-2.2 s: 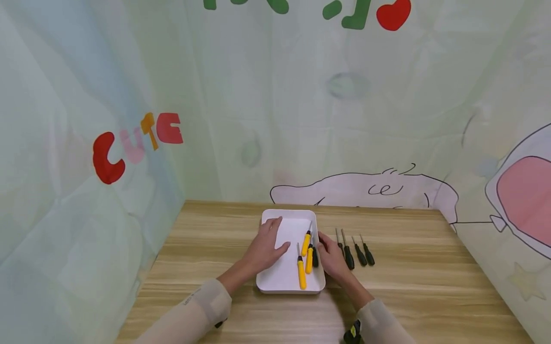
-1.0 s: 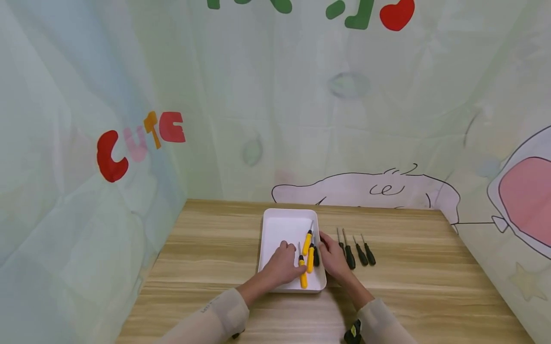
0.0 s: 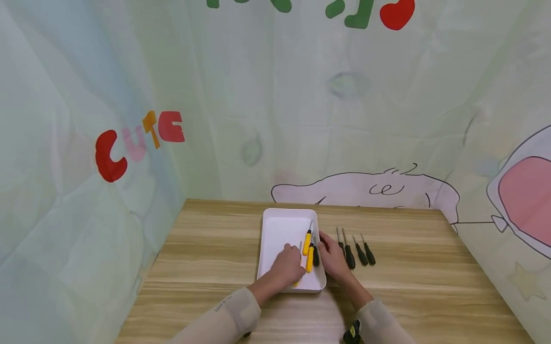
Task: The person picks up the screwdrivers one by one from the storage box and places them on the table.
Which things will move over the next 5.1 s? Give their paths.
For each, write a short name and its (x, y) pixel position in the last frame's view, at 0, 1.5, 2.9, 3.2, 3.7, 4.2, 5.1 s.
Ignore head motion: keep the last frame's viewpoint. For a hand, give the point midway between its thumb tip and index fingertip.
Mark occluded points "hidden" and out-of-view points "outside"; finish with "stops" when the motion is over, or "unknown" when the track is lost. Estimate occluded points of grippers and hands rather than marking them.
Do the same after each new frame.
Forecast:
yellow-handled screwdriver: (298, 273) (290, 253) (265, 227) (260, 228) (253, 231) (249, 237) (248, 245)
left hand: (290, 263) (285, 247) (257, 222) (252, 223) (245, 225) (240, 231) (239, 240)

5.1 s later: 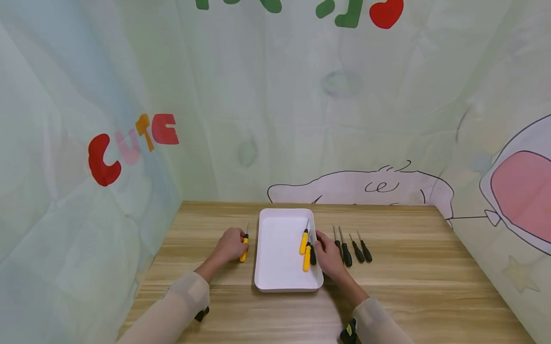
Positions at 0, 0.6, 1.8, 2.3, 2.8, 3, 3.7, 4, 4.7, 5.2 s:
left hand: (236, 240) (237, 243) (246, 230) (257, 222) (267, 224) (271, 226) (285, 233) (290, 235) (294, 239) (293, 240)

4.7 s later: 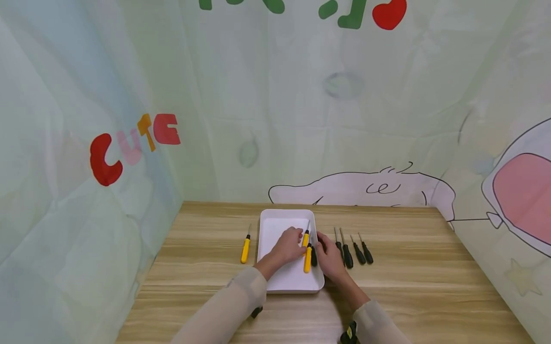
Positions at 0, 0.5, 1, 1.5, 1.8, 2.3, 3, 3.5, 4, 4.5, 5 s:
yellow-handled screwdriver: (306, 240) (305, 239) (303, 238) (300, 238) (298, 240) (298, 241) (291, 234) (285, 231) (277, 228) (270, 225) (263, 221)
left hand: (294, 240) (294, 241) (292, 240) (290, 240) (289, 241) (288, 242) (282, 237) (275, 232) (268, 228) (261, 223) (254, 221)

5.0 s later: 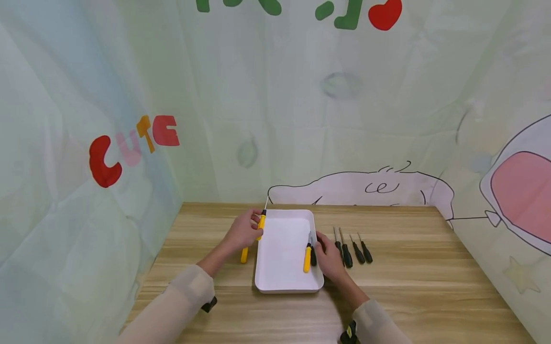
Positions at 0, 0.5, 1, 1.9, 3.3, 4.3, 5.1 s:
yellow-handled screwdriver: (262, 222) (253, 222) (246, 223) (238, 232) (236, 243) stops
left hand: (253, 222) (245, 221) (238, 221) (230, 232) (228, 243) (231, 231) (255, 228)

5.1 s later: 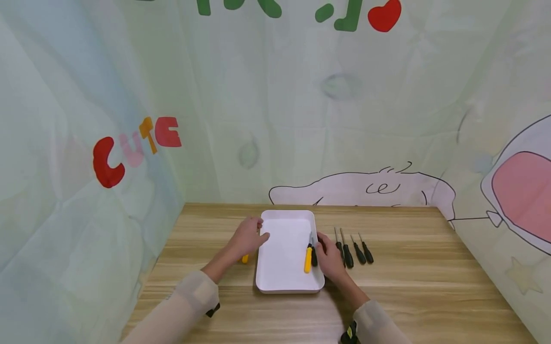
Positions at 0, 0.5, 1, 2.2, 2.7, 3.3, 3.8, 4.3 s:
yellow-handled screwdriver: (308, 256) (308, 256) (308, 256) (308, 256) (309, 255) (304, 251) (298, 249) (292, 244)
left hand: (256, 228) (267, 230) (284, 240) (299, 255) (299, 257) (294, 252) (288, 248) (281, 244)

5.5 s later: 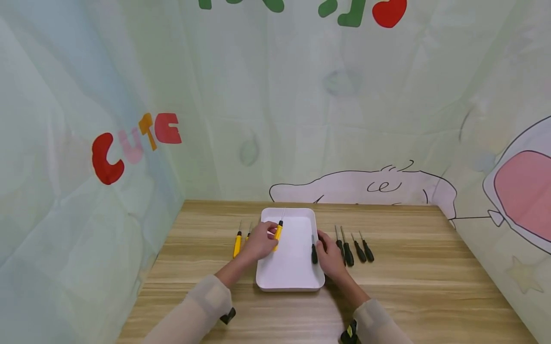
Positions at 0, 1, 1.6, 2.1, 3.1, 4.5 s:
yellow-handled screwdriver: (278, 233) (263, 227) (251, 227) (241, 228) (229, 237) (230, 241)
left hand: (267, 232) (253, 227) (242, 227) (232, 228) (222, 236) (223, 235)

